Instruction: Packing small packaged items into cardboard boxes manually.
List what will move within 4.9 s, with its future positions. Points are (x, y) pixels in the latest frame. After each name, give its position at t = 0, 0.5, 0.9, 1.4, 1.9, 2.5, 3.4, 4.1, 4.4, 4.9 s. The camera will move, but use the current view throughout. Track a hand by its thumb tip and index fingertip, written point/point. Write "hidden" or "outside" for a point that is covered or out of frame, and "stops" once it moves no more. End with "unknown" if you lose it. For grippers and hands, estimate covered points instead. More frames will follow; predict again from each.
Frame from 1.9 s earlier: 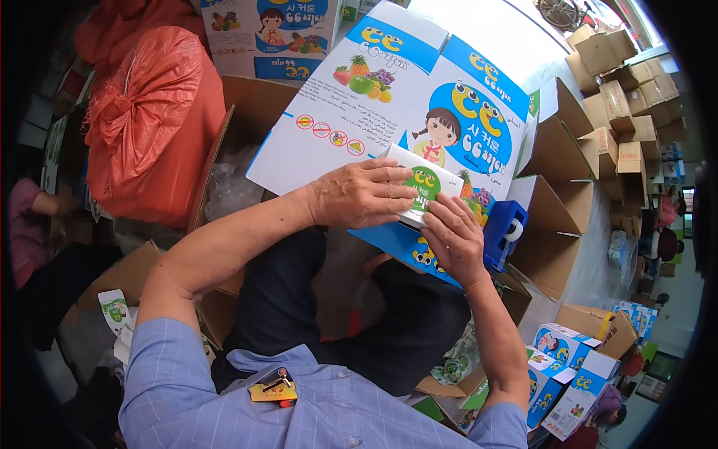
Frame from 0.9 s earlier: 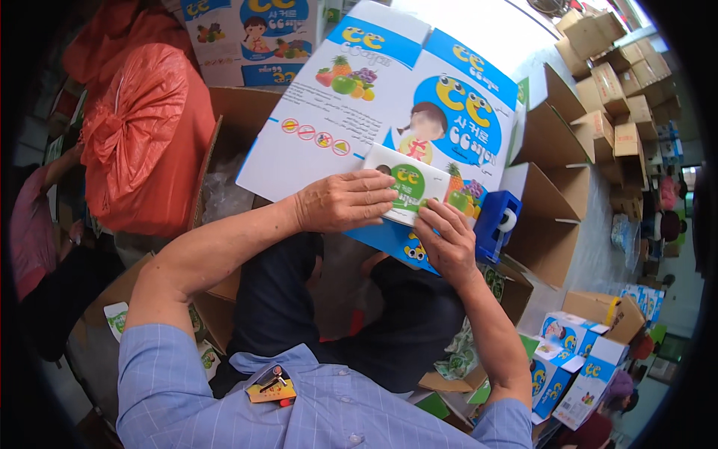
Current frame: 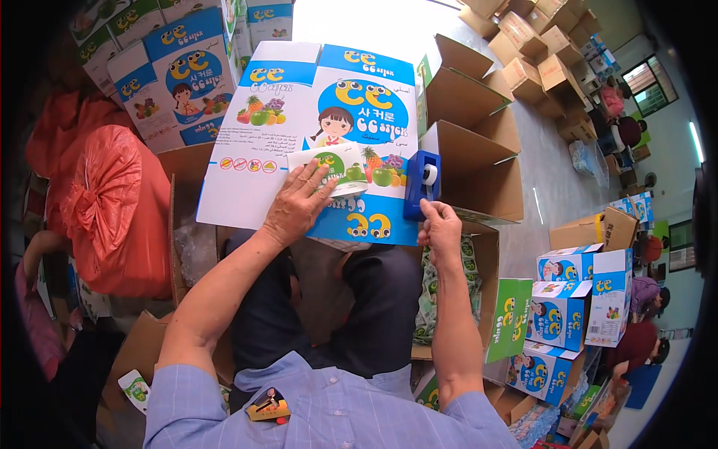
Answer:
small green and white product box: (329, 171) (328, 171) (328, 171) (328, 171) (328, 172) (331, 172) (306, 175) outside (454, 430) (414, 410)
strip of clear tape: hidden (433, 204) (429, 210) (381, 226) (339, 200) hidden hidden hidden hidden hidden
right hand: (423, 203)/(425, 206) (437, 215)/(431, 215) (434, 227)/(428, 225) (392, 223)/(383, 223) (348, 202)/(341, 204) (343, 203)/(339, 203) (324, 204)/(298, 147) outside/(538, 433) (454, 430)/(476, 416) (414, 411)/(420, 398)

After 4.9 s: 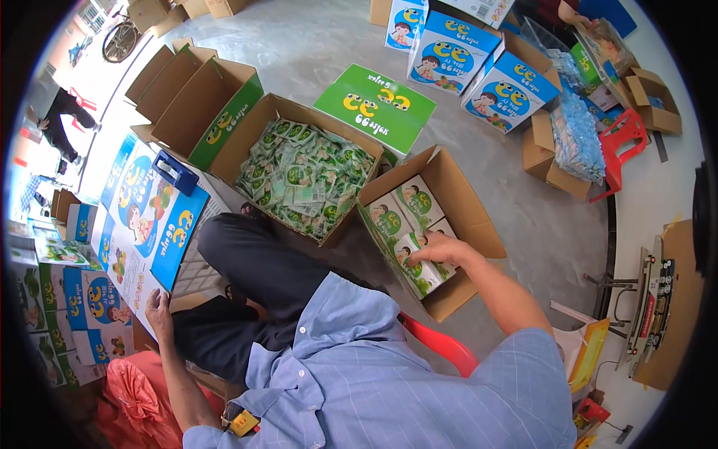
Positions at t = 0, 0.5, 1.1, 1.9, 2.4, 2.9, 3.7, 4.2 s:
left hand: (163, 294)/(159, 289) (168, 290)/(162, 286) (168, 292)/(166, 289) (171, 288)/(170, 284) (176, 296)/(172, 294) (195, 314)/(193, 309) (220, 302)/(216, 293) (216, 311)/(213, 300)
right hand: (412, 266)/(417, 246) (406, 272)/(422, 229) (415, 283)/(419, 280) (410, 215)/(426, 217) (452, 203)/(450, 198) (384, 159)/(386, 144) (343, 203)/(343, 186) (336, 185)/(341, 180)

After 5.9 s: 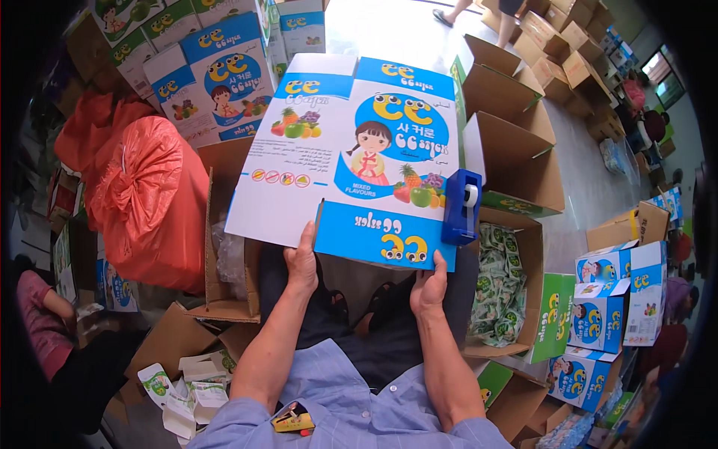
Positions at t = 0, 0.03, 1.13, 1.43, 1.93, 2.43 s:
blue tape dispenser: (462, 207) (462, 207) (452, 174) (454, 158) (440, 160) (440, 160)
left hand: (312, 223)/(308, 214) (312, 222)/(308, 214) (307, 233)/(301, 229) (312, 238)/(308, 232) (288, 289)/(286, 279) (198, 338)/(195, 328)
right hand: (439, 252)/(430, 244) (439, 250)/(430, 243) (449, 193)/(468, 181) (447, 178)/(476, 164) (512, 268)/(516, 262) (507, 306)/(515, 288)

